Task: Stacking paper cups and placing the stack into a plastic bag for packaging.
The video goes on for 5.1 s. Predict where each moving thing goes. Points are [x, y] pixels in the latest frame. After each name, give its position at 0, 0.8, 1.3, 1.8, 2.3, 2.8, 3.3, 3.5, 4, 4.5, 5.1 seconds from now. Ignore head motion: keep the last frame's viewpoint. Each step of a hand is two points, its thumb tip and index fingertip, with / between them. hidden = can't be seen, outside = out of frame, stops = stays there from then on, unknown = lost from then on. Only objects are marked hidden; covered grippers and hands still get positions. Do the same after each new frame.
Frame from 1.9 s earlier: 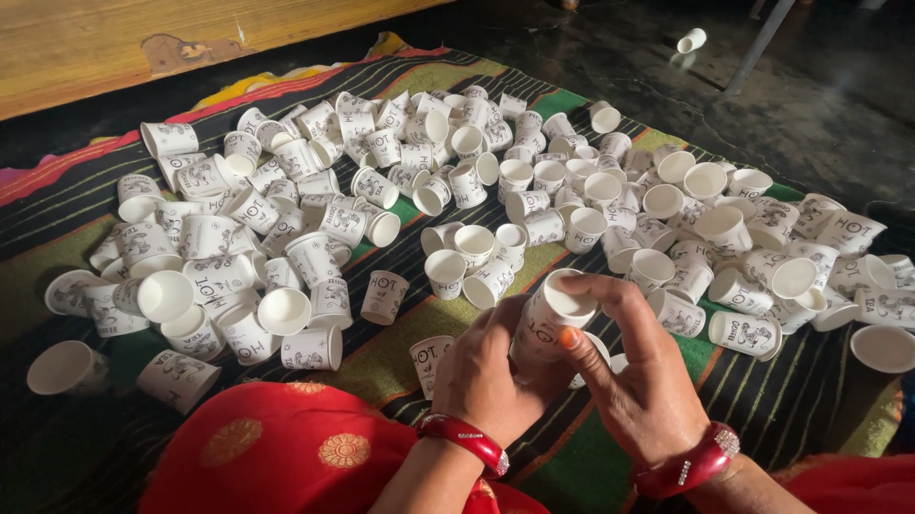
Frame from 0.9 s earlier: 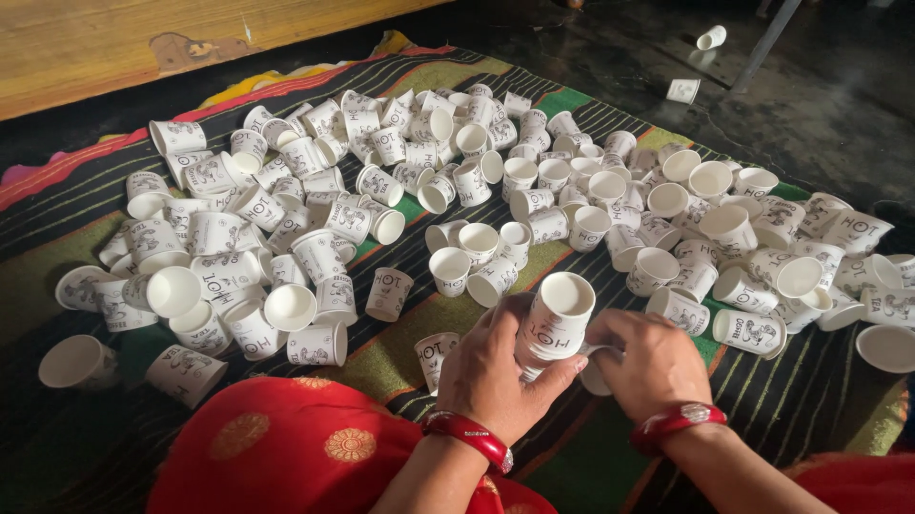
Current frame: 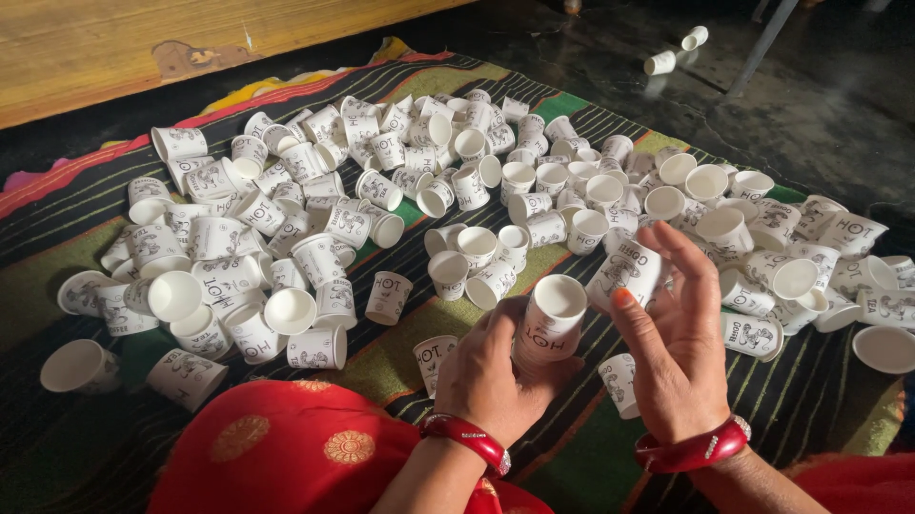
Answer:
white printed paper cup: [626, 274] [561, 304] [560, 310] [558, 311] [559, 313] [561, 310] hidden hidden hidden hidden hidden
white printed paper cup: [622, 385] [622, 385] [622, 385] [622, 385] [615, 370] [648, 276] [612, 284] [605, 287] [560, 306] stops
white printed paper cup: [435, 363] [435, 363] [435, 363] [435, 363] [435, 363] [435, 363] [435, 363] [435, 363] [435, 363] [415, 356] [474, 286]
left hand: [578, 364]/[532, 306] [555, 364]/[531, 315] [562, 371]/[534, 313] [577, 368]/[521, 334] [577, 368]/[526, 325] [570, 365]/[529, 309] [571, 367]/[531, 306] [574, 367]/[534, 309] [533, 379]/[526, 308] [466, 396]/[468, 337] [499, 294]/[438, 263]
right hand: [628, 297]/[649, 235] [559, 344]/[579, 282] [572, 340]/[586, 272] [593, 356]/[628, 297] [600, 395]/[622, 346] [613, 291]/[674, 243] [594, 324]/[636, 255] [596, 326]/[629, 259] [551, 349]/[562, 287] [549, 350]/[562, 286] [546, 348]/[590, 262]

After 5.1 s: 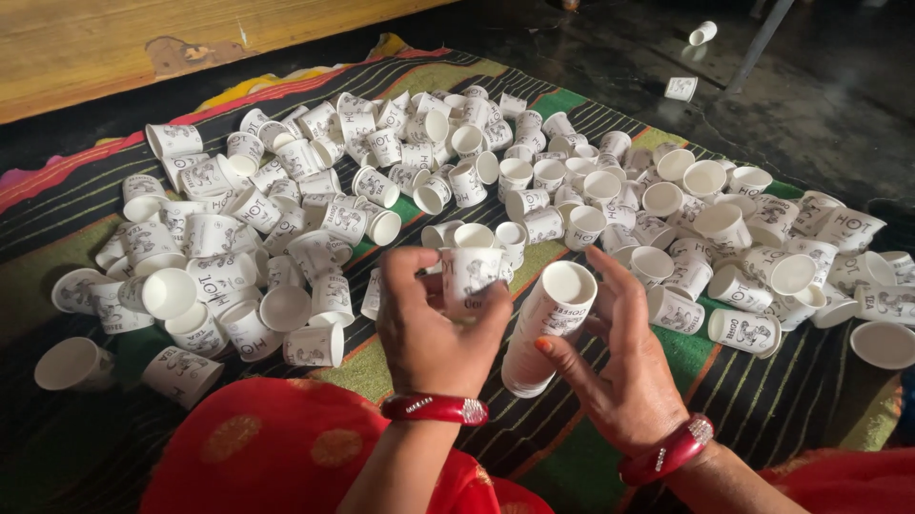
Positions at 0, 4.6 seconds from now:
white printed paper cup: [470, 280] [564, 291]
left hand: [496, 288]/[435, 257] [725, 450]/[668, 355]
right hand: [545, 343]/[589, 256] [909, 159]/[866, 151]

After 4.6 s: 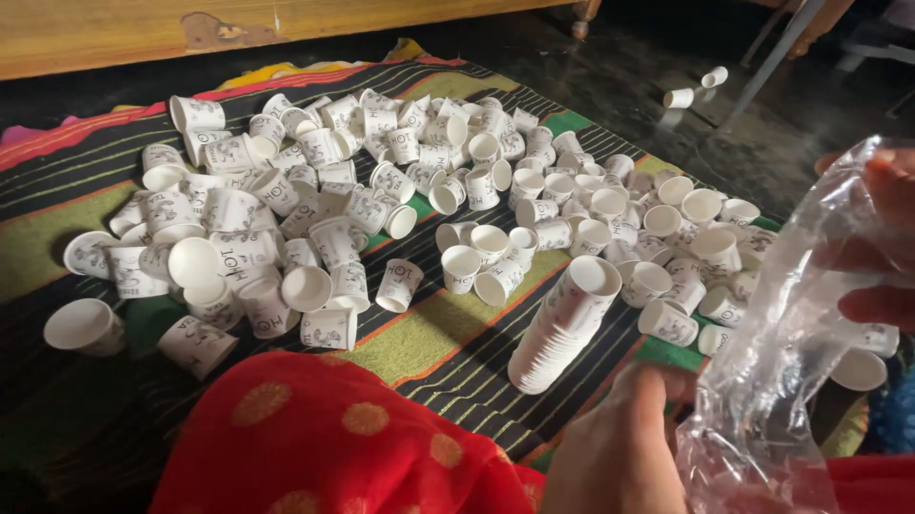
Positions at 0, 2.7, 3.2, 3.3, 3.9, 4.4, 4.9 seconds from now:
clear plastic sleeve bag: [779, 343] [728, 189] [744, 224] [730, 236] [710, 239] [702, 298] [670, 219]
left hand: [736, 451]/[681, 360] [585, 197]/[591, 209] [667, 226]/[650, 242] [643, 239]/[629, 260] [564, 265]/[560, 272] [556, 253]/[546, 277] [545, 282]/[538, 301]

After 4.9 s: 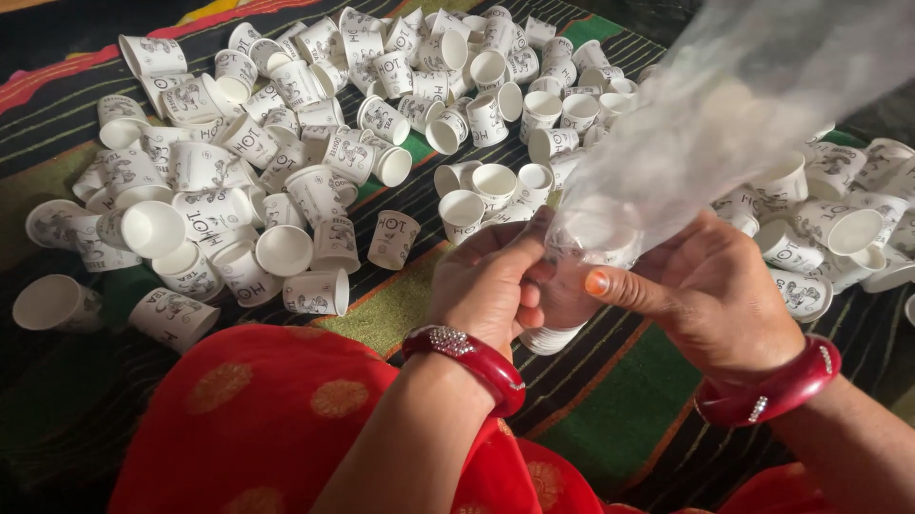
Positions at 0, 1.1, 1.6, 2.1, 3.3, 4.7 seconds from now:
stack of white paper cups: [575, 280] [575, 280] [575, 280] [575, 280] [588, 253] [584, 262]
clear plastic sleeve bag: [701, 128] [636, 122] [628, 144] [648, 162] [635, 173] [593, 253]
left hand: [546, 218]/[540, 241] [518, 246]/[506, 216] [520, 265]/[510, 243] [519, 295]/[519, 273] [571, 280]/[517, 210] [589, 302]/[542, 254]
right hand: [598, 283]/[601, 216] [621, 254]/[601, 252] [606, 264]/[584, 277] [593, 322]/[574, 307] [560, 317]/[592, 253] [569, 322]/[580, 309]

